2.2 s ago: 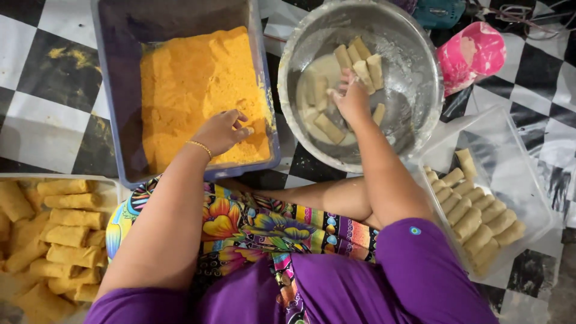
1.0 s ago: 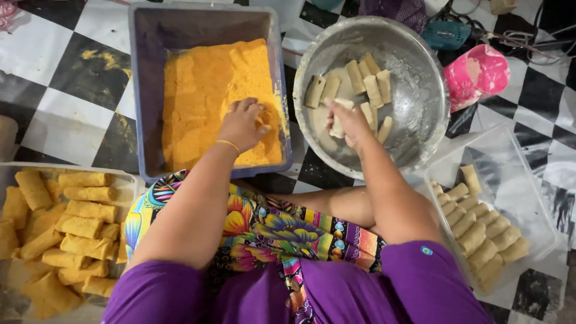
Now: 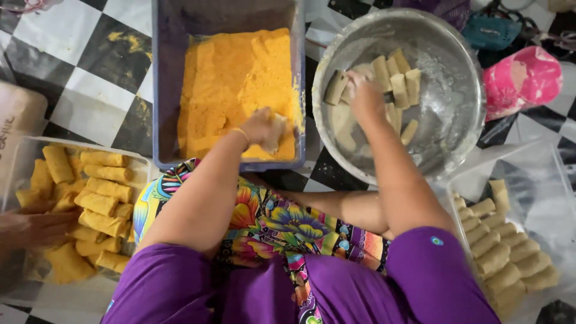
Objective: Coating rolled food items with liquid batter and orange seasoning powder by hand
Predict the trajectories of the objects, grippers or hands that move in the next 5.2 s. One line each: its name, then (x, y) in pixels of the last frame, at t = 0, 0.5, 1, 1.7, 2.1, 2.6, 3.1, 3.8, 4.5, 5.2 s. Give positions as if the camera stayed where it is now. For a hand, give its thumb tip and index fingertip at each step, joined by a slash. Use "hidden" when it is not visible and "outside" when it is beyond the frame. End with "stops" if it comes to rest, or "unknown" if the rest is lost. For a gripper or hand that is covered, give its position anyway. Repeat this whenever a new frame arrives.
rolled pastry: (275, 131) (265, 129) (260, 103) (252, 61) stops
rolled pastry: (363, 74) (365, 74) (391, 96) (282, 135) (282, 111) (270, 123) (282, 131) (265, 56) stops
rolled pastry: (336, 87) (336, 87) (336, 87) (336, 87) (336, 87) (336, 87) (354, 88) (382, 89) (294, 136) (276, 130)
left hand: (274, 129)/(277, 122) (266, 111)/(255, 104) (289, 120)/(273, 121) (270, 123)/(266, 120) (284, 130)/(274, 118) (266, 97)/(260, 95) (274, 138)/(276, 122) (276, 143)/(276, 123) (267, 140)/(263, 136) (275, 123)/(276, 103)
right hand: (346, 86)/(346, 82) (360, 99)/(364, 88) (381, 84)/(383, 93) (288, 129)/(283, 119) (387, 84)/(388, 78) (376, 107)/(382, 101) (343, 102)/(363, 92) (381, 67)/(379, 84) (297, 150)/(291, 132) (287, 120)/(284, 111)

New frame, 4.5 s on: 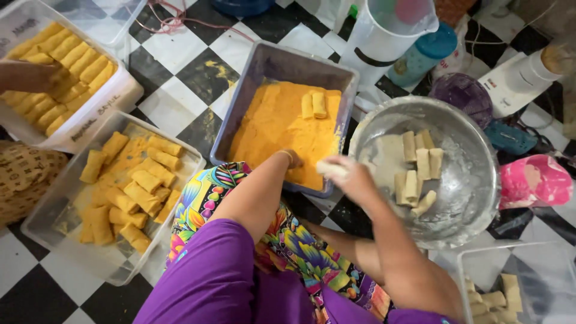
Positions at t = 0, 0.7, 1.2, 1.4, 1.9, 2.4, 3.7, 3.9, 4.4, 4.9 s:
rolled pastry: (331, 168) (313, 158) (308, 156) (304, 159) (307, 157) (311, 155) (295, 121) stops
rolled pastry: (400, 187) (400, 187) (400, 187) (400, 187) (400, 187) (400, 187) (394, 167) (394, 174) (399, 176) (407, 173)
left hand: (298, 171)/(295, 167) (315, 154)/(319, 140) (317, 143)/(303, 137) (301, 132)/(286, 130) (305, 163)/(302, 152) (311, 137)/(311, 141) (330, 163)/(331, 151) (326, 167)/(326, 152) (325, 170)/(326, 160) (310, 170)/(295, 151)
right hand: (331, 180)/(330, 163) (327, 154)/(327, 146) (407, 182)/(414, 181) (402, 183)/(404, 182) (412, 180)/(419, 178) (413, 176)/(420, 174) (385, 160)/(386, 160) (393, 161)/(387, 160) (406, 153)/(401, 160) (428, 157)/(417, 157)

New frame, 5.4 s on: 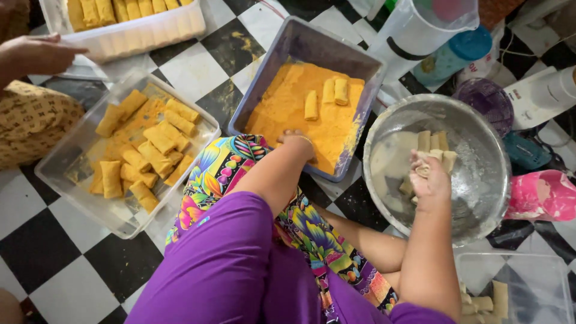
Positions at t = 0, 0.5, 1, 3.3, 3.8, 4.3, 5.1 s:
rolled pastry: (423, 168) (328, 154) hidden (322, 112) stops
rolled pastry: hidden (413, 182) (413, 182) (348, 150) (332, 152) (321, 153) (336, 133)
left hand: (313, 162)/(305, 143) (325, 155)/(334, 138) (324, 133)/(308, 127) (322, 144)/(310, 145) (327, 151)/(317, 144) (322, 135)/(326, 135) (342, 141)/(332, 132)
right hand: (423, 156)/(426, 151) (364, 149)/(362, 143) (427, 196)/(429, 195) (344, 161)/(348, 145) (430, 177)/(442, 171) (417, 192)/(426, 189) (380, 178)/(377, 176)

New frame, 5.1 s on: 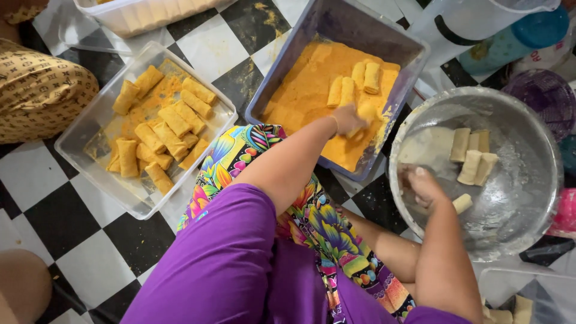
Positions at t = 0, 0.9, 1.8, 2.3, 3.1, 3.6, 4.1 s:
rolled pastry: (360, 121) (368, 63) stops
rolled pastry: hidden (461, 172) (350, 148) (336, 153) (376, 105) stops
rolled pastry: (461, 203) hidden hidden (432, 201) (435, 167) (435, 141) hidden
left hand: (366, 131)/(355, 121) (349, 155)/(342, 135) (344, 153)/(336, 146) (340, 132)/(326, 127) (364, 131)/(361, 112) (321, 154)/(324, 138) (350, 148)/(339, 142)
right hand: (404, 173)/(401, 170) (488, 161)/(459, 161) (439, 155)/(440, 151) (425, 202)/(442, 203) (442, 154)/(434, 156) (426, 152)/(451, 132) (443, 153)/(445, 150)

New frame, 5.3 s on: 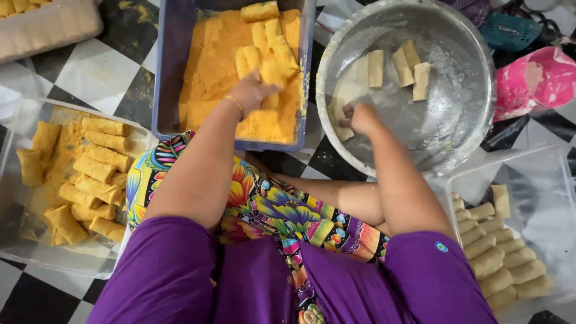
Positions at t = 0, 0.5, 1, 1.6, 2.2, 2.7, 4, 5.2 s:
rolled pastry: (273, 72) (274, 53) stops
rolled pastry: (343, 124) (365, 96) (375, 75) (287, 106) (265, 112) (264, 88) (222, 60) (222, 60)
rolled pastry: (375, 68) (375, 68) (375, 68) (375, 68) (375, 68) (361, 85) (280, 120) (229, 45)
rolled pastry: (402, 67) (402, 67) (402, 67) (402, 67) (402, 67) (402, 67) (400, 68) (302, 108)
left hand: (278, 91)/(268, 80) (282, 104)/(277, 91) (283, 113)/(268, 105) (297, 124)/(290, 116) (279, 106)/(284, 99) (277, 101)/(267, 90) (274, 101)/(262, 103) (278, 120)/(281, 126)
right hand: (346, 119)/(344, 118) (359, 88)/(352, 90) (363, 73)/(381, 51) (353, 72)/(351, 67) (374, 88)/(380, 74) (373, 75)/(370, 85) (395, 77)/(400, 70) (312, 114)/(305, 102)

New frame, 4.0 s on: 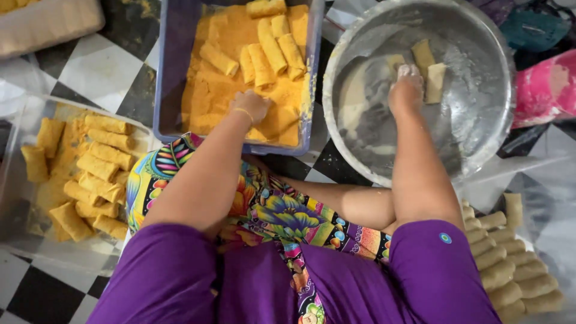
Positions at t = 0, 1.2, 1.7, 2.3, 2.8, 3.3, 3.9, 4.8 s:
rolled pastry: (275, 124) (218, 50) stops
rolled pastry: (397, 66) (289, 120) (276, 103) (266, 134) (242, 87) (167, 108) stops
rolled pastry: (435, 83) (435, 83) (431, 73) (356, 102) (359, 100) (382, 73) (331, 104) (267, 142)
rolled pastry: (423, 56) (423, 56) (423, 56) (423, 56) (423, 56) (423, 56) (415, 62) (389, 82)
left hand: (269, 103)/(257, 106) (274, 122)/(277, 128) (275, 111)/(263, 100) (269, 134)/(267, 119) (260, 93)/(252, 79) (274, 123)/(266, 116) (284, 118)/(281, 120) (282, 144)/(281, 126)
right hand: (392, 75)/(397, 67) (307, 118)/(299, 105) (411, 75)/(428, 65) (360, 107)/(364, 94) (349, 91)/(348, 93) (371, 74)/(382, 68) (391, 74)/(404, 59) (392, 94)/(402, 88)

